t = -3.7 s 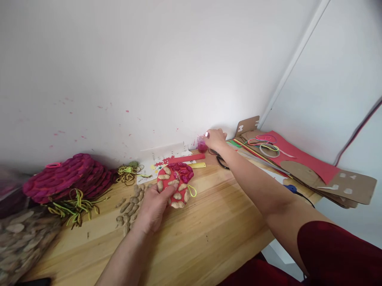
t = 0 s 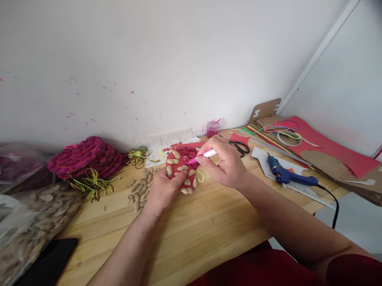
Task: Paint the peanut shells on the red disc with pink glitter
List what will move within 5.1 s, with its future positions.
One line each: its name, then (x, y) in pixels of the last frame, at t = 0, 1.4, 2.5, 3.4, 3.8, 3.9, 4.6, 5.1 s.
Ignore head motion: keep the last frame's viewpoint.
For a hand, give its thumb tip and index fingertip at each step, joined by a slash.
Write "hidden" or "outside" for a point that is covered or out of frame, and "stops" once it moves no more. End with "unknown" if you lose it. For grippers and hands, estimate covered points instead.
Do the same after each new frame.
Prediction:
pink and white brush pen: (201, 157) (210, 146) (210, 149) (209, 151) (210, 146) (212, 145) (203, 157) (212, 146)
left hand: (190, 170)/(188, 173) (190, 169)/(179, 176) (193, 173)/(181, 180) (193, 172)/(190, 174) (193, 172)/(190, 171) (193, 172)/(190, 171) (191, 170)/(188, 168) (191, 170)/(181, 177)
right hand: (195, 157)/(200, 159) (206, 144)/(210, 145) (207, 143)/(212, 145) (205, 146)/(211, 149) (207, 143)/(212, 147) (207, 143)/(212, 146) (198, 155)/(202, 157) (207, 143)/(213, 145)

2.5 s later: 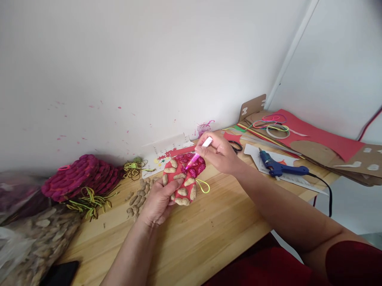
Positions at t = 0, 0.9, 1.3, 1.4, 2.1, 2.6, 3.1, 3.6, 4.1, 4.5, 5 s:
pink and white brush pen: (199, 153) (198, 156) (198, 151) (200, 150) (193, 162) (200, 150) (200, 153) (201, 153) (201, 153) (201, 152) (197, 161)
left hand: (186, 179)/(176, 187) (187, 177)/(185, 179) (186, 177)/(185, 177) (186, 177)/(184, 177) (185, 175)/(183, 173) (184, 176)/(175, 184) stops
right hand: (195, 148)/(201, 149) (194, 151)/(200, 153) (195, 148)/(201, 151) (195, 148)/(201, 150) (188, 161)/(193, 162) (195, 148)/(202, 149) (195, 150)/(201, 151) (196, 149)/(202, 149) (195, 150)/(201, 150) (196, 149)/(202, 150) (192, 159)/(197, 159)

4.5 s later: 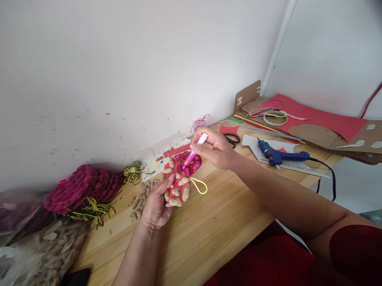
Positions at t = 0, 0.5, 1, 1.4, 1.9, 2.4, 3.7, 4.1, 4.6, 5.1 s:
pink and white brush pen: (195, 150) (191, 160) (191, 159) (194, 156) (196, 152) (195, 155) (196, 150) (195, 150) (193, 152) (190, 157)
left hand: (177, 177)/(174, 184) (179, 176)/(173, 184) (178, 177)/(173, 181) (178, 177)/(176, 174) (180, 180)/(179, 176) (180, 180)/(179, 176) (183, 181)/(180, 184) (184, 180)/(184, 182) stops
right hand: (189, 148)/(196, 147) (186, 159)/(191, 158) (188, 158)/(192, 158) (189, 155)/(192, 155) (190, 154)/(195, 151) (190, 154)/(194, 152) (191, 149)/(196, 146) (191, 148)/(194, 148) (189, 151)/(193, 152) (187, 159)/(189, 159)

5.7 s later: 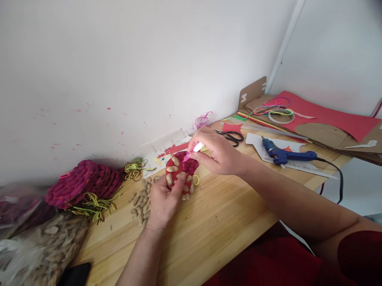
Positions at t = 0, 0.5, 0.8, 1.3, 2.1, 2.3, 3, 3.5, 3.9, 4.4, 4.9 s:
left hand: (186, 174)/(185, 183) (185, 175)/(184, 184) (185, 175)/(185, 184) (182, 174)/(184, 174) (180, 174)/(182, 172) (179, 174)/(181, 173) (181, 175)/(182, 173) (179, 173)/(180, 171) stops
right hand: (189, 155)/(191, 155) (188, 157)/(191, 157) (188, 154)/(192, 154) (190, 150)/(193, 149) (191, 147)/(194, 146) stops

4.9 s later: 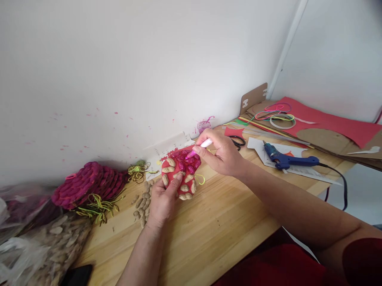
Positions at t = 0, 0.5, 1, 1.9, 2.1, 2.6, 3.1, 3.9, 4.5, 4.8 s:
red disc with peanut shells: (180, 174) (180, 174) (180, 175) (185, 178) (186, 178) (187, 178) (185, 179) (184, 176) stops
pink and white brush pen: (199, 149) (210, 131) (207, 119) (201, 126) (192, 151) (192, 160) (190, 163) (191, 165) (192, 166) (190, 169)
left hand: (183, 175)/(184, 173) (183, 173)/(182, 173) (184, 175)/(182, 181) (189, 178)/(187, 177) (191, 177)/(190, 180) (188, 177)/(187, 185) (186, 176)/(185, 184) stops
right hand: (194, 148)/(199, 150) (208, 127)/(213, 129) (202, 118)/(207, 120) (198, 120)/(204, 123) (189, 148)/(194, 148) (189, 160)/(190, 161) (188, 165)/(190, 166) (188, 167)/(189, 168) (188, 167)/(189, 168) (187, 171)/(187, 171)

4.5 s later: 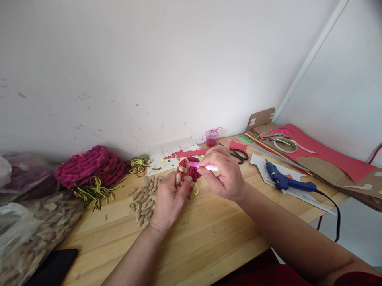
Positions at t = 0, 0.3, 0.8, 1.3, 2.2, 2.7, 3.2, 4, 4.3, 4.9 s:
pink and white brush pen: (202, 167) (200, 169) (201, 167) (200, 166) (205, 159) (204, 161) (206, 158) (204, 160) (204, 160) (206, 158)
left hand: (190, 177)/(187, 187) (189, 176)/(186, 185) (190, 175)/(186, 183) (188, 173)/(186, 178) (189, 174)/(188, 177) (191, 175)/(189, 180) (192, 175)/(188, 184) (192, 175)/(188, 183) (192, 175)/(188, 181) (191, 174)/(189, 177)
right hand: (199, 167)/(200, 168) (198, 170)/(198, 170) (197, 169)/(198, 170) (198, 167)/(199, 169) (203, 159)/(204, 161) (204, 159)/(205, 160) (204, 158)/(206, 159) (204, 158)/(206, 160) (205, 158)/(206, 159) (206, 154)/(207, 156)

